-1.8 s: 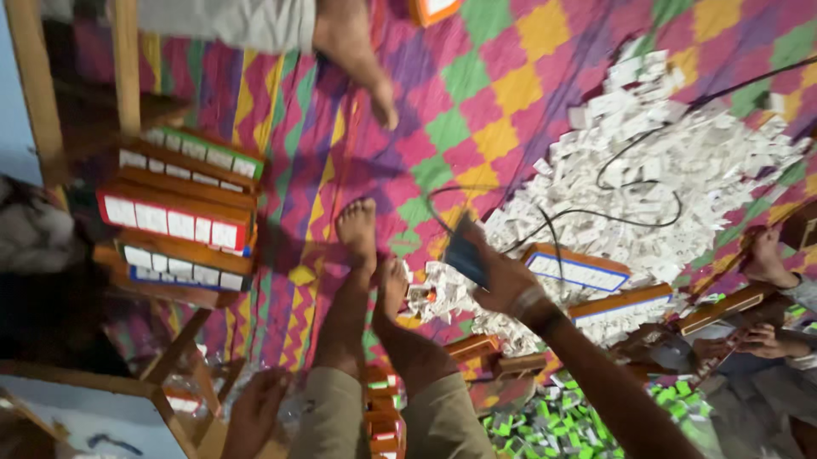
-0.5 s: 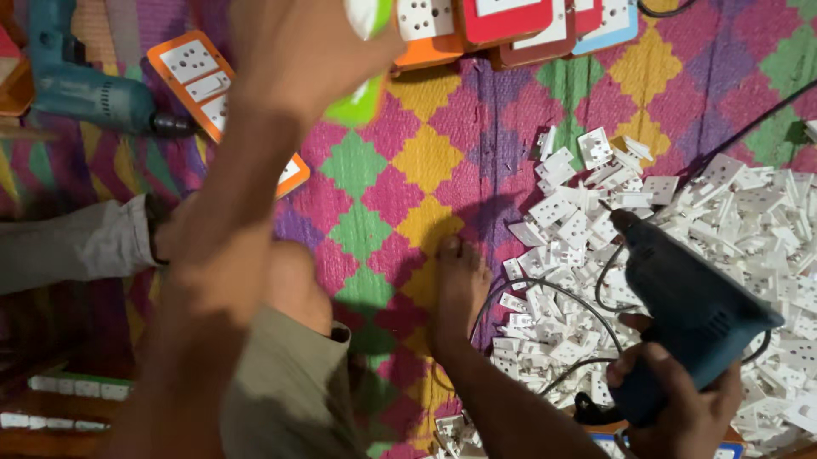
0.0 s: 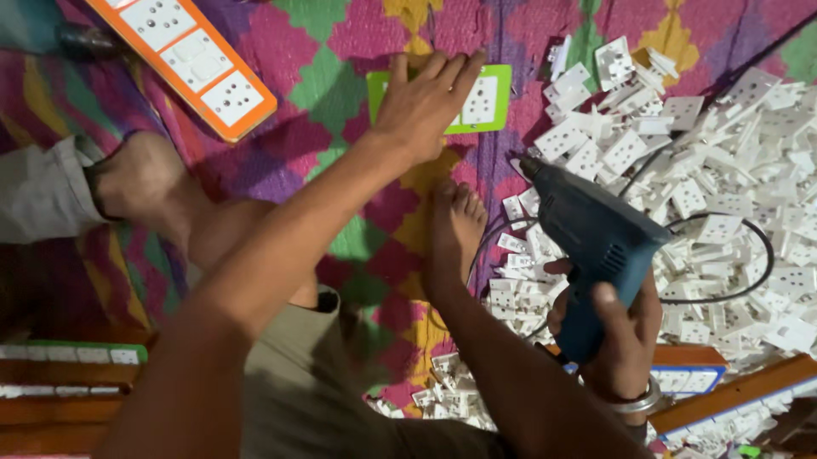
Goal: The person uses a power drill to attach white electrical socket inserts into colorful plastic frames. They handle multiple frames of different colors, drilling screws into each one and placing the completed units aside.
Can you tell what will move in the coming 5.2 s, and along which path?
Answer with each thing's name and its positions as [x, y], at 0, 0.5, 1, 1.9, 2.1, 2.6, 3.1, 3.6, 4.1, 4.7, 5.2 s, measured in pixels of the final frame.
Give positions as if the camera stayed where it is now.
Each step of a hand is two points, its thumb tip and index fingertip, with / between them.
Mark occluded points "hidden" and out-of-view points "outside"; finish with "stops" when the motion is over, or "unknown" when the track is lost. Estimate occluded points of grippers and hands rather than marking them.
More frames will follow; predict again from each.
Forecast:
dark blue power drill: [597, 242] [601, 224] [603, 206] [593, 176] [653, 178] [656, 150] [656, 145] [662, 147] [661, 151] [649, 177] [622, 141]
lime green switchboard: [440, 99] [453, 107] [453, 106] [456, 92] [461, 115] [452, 112] [452, 112] [451, 111] [451, 112] [448, 130] [492, 108]
left hand: [432, 132]/[481, 45] [458, 107]/[480, 68] [462, 105]/[482, 63] [465, 99]/[487, 56] [449, 127]/[483, 75] [443, 129]/[477, 73] [442, 128]/[476, 76] [453, 116]/[477, 73] [448, 123]/[476, 75] [407, 142]/[408, 85] [433, 134]/[443, 75]
right hand: [446, 209]/[451, 192] [436, 206]/[441, 191] [437, 191]/[445, 196] [404, 225]/[428, 179] [428, 195]/[431, 196] [442, 193]/[451, 197] [438, 192]/[450, 194] [441, 192]/[452, 195] [443, 195]/[456, 196] [428, 198]/[431, 205] [424, 188]/[434, 194]

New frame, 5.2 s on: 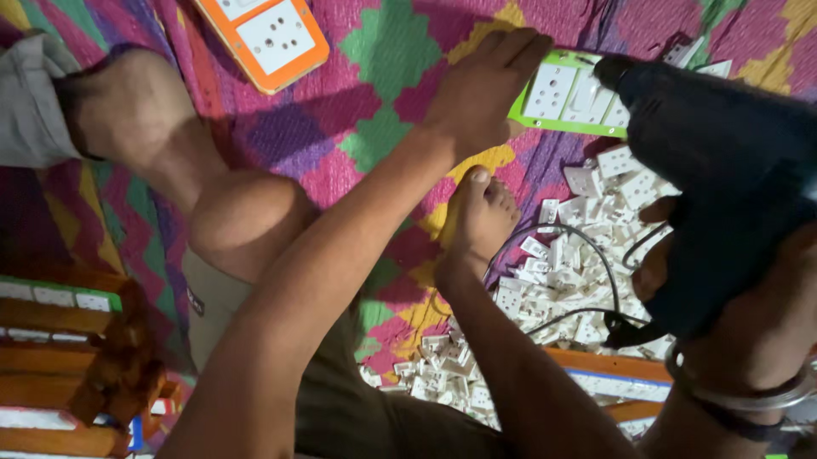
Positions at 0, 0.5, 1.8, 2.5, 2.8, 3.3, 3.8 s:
dark blue power drill: [730, 159] [724, 140] [731, 132] [736, 136] [737, 124] [701, 238] [693, 220]
lime green switchboard: [587, 94] [587, 92] [596, 92] [592, 88] [595, 88] [606, 70] [603, 68]
left hand: [505, 111]/[541, 43] [517, 108]/[548, 43] [514, 101]/[555, 38] [514, 103]/[547, 39] [514, 113]/[545, 42] [530, 105]/[555, 21] [530, 109]/[549, 10]
right hand: [483, 172]/[482, 178] [482, 174]/[480, 185] [466, 190]/[488, 174] [441, 233]/[477, 177] [474, 181]/[469, 190] [483, 174]/[471, 182] [479, 168]/[464, 193]

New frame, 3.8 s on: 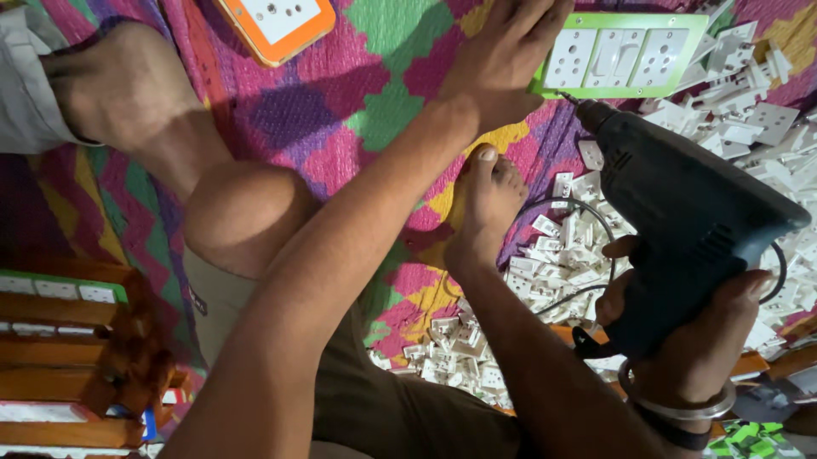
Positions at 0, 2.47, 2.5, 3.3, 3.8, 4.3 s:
dark blue power drill: [692, 210] [675, 210] [667, 207] [670, 198] hidden hidden
orange switchboard: [272, 10] [272, 10] outside outside [102, 305] [41, 382]
left hand: [537, 94]/outside outside outside outside [121, 311]/[35, 310] [55, 386]/[5, 423]
right hand: [486, 153]/[468, 177] [488, 162]/[474, 177] [484, 162]/[469, 178] [495, 157]/[478, 184] [492, 168]/[481, 184] [505, 179]/[486, 190]

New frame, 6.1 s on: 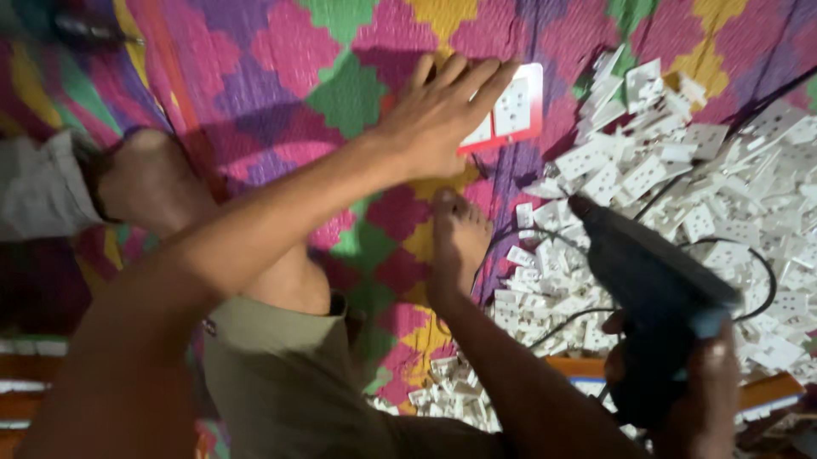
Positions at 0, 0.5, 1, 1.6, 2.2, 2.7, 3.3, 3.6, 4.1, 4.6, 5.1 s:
dark blue power drill: [656, 287] [625, 242] [633, 242] [629, 223] [667, 169] [662, 165] [683, 162] [641, 180] [654, 180] [658, 175] [647, 219]
red switchboard: [466, 111] [478, 113] [475, 112] [471, 119] [474, 121] [470, 113] [486, 103] [522, 118] [514, 126] [511, 121] [514, 118]
left hand: [464, 161]/[522, 57] [461, 131]/[498, 70] [456, 135]/[495, 70] [467, 132]/[500, 72] [458, 147]/[503, 76] [457, 146]/[501, 77] [456, 136]/[491, 75] [470, 159]/[490, 86] [455, 145]/[486, 89] [454, 145]/[485, 88] [461, 139]/[487, 82]
right hand: [702, 335]/[662, 283] [461, 182]/[469, 190] [453, 198]/[465, 204] [450, 202]/[452, 208] [451, 204]/[459, 210] [448, 199]/[457, 205] [446, 202]/[446, 212] [448, 198]/[444, 207] [445, 201]/[453, 201] [448, 198]/[458, 202] [448, 193]/[448, 208]

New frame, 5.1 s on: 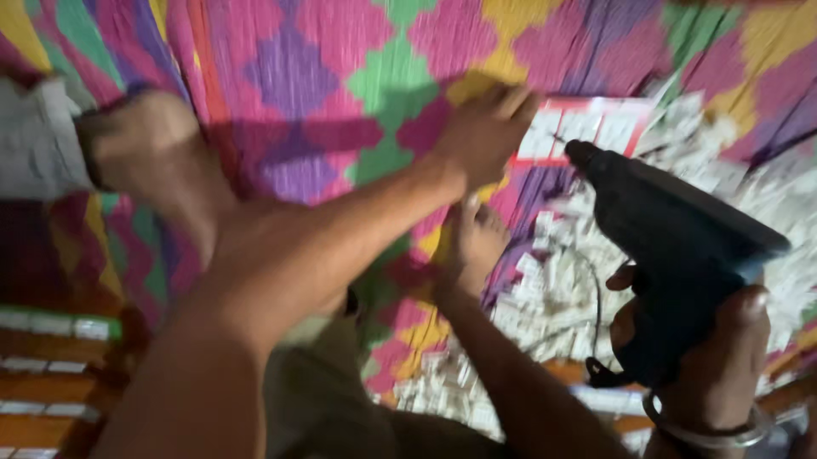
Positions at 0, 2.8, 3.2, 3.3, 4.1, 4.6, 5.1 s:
dark blue power drill: [677, 242] [670, 273] [698, 269] [735, 298] [703, 251] [690, 249] [665, 225]
orange switchboard: hidden outside [569, 42] [533, 120] [542, 110] stops
left hand: [497, 139]/[536, 81] outside [516, 110]/outside [508, 142]/[562, 33] [536, 147]/[549, 71] [534, 147]/[549, 67] [543, 142]/[554, 66]
right hand: [470, 193]/[464, 207] [698, 298]/[682, 258] [748, 314]/[706, 270] [810, 346]/[764, 284] [777, 298]/[712, 244] [749, 294]/[716, 245] [709, 268]/[691, 219]

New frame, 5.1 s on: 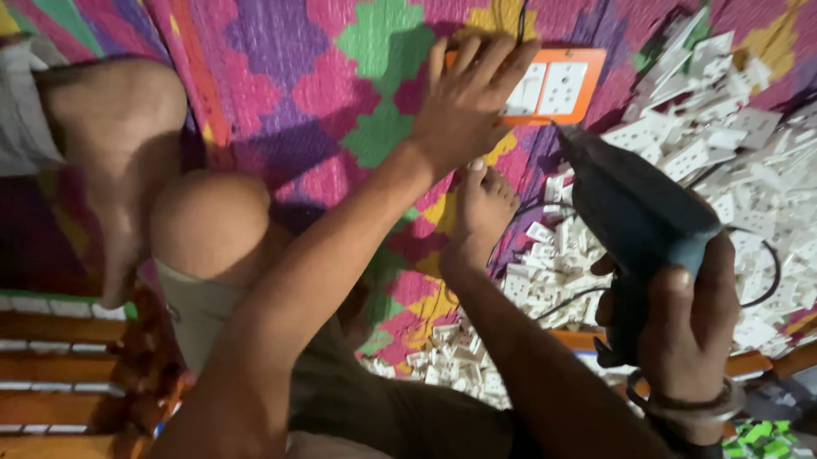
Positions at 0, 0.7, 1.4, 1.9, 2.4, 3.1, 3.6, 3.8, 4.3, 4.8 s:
dark blue power drill: [641, 217] [710, 163] [678, 143] [727, 199] [656, 171] [613, 159] [624, 240] [648, 230] [649, 230] [621, 225]
orange switchboard: [523, 85] [522, 94] [518, 93] [553, 99] [558, 94] [559, 93] [562, 89] stops
left hand: [526, 123]/[535, 42] [500, 132]/[530, 47] [497, 134]/[527, 50] [496, 134]/[515, 49] [504, 131]/[509, 57] [502, 135]/[508, 53] [506, 115]/[511, 40] [502, 118]/[510, 40] [503, 122]/[511, 41] [499, 106]/[508, 48]
right hand: [680, 264]/[669, 209] [802, 205]/[745, 159] [722, 184]/[712, 130] [815, 271]/[728, 192] [719, 232]/[681, 165] [650, 222]/[663, 159] [473, 162]/[456, 183] [476, 161]/[465, 179] [473, 161]/[469, 175] [473, 161]/[462, 183]

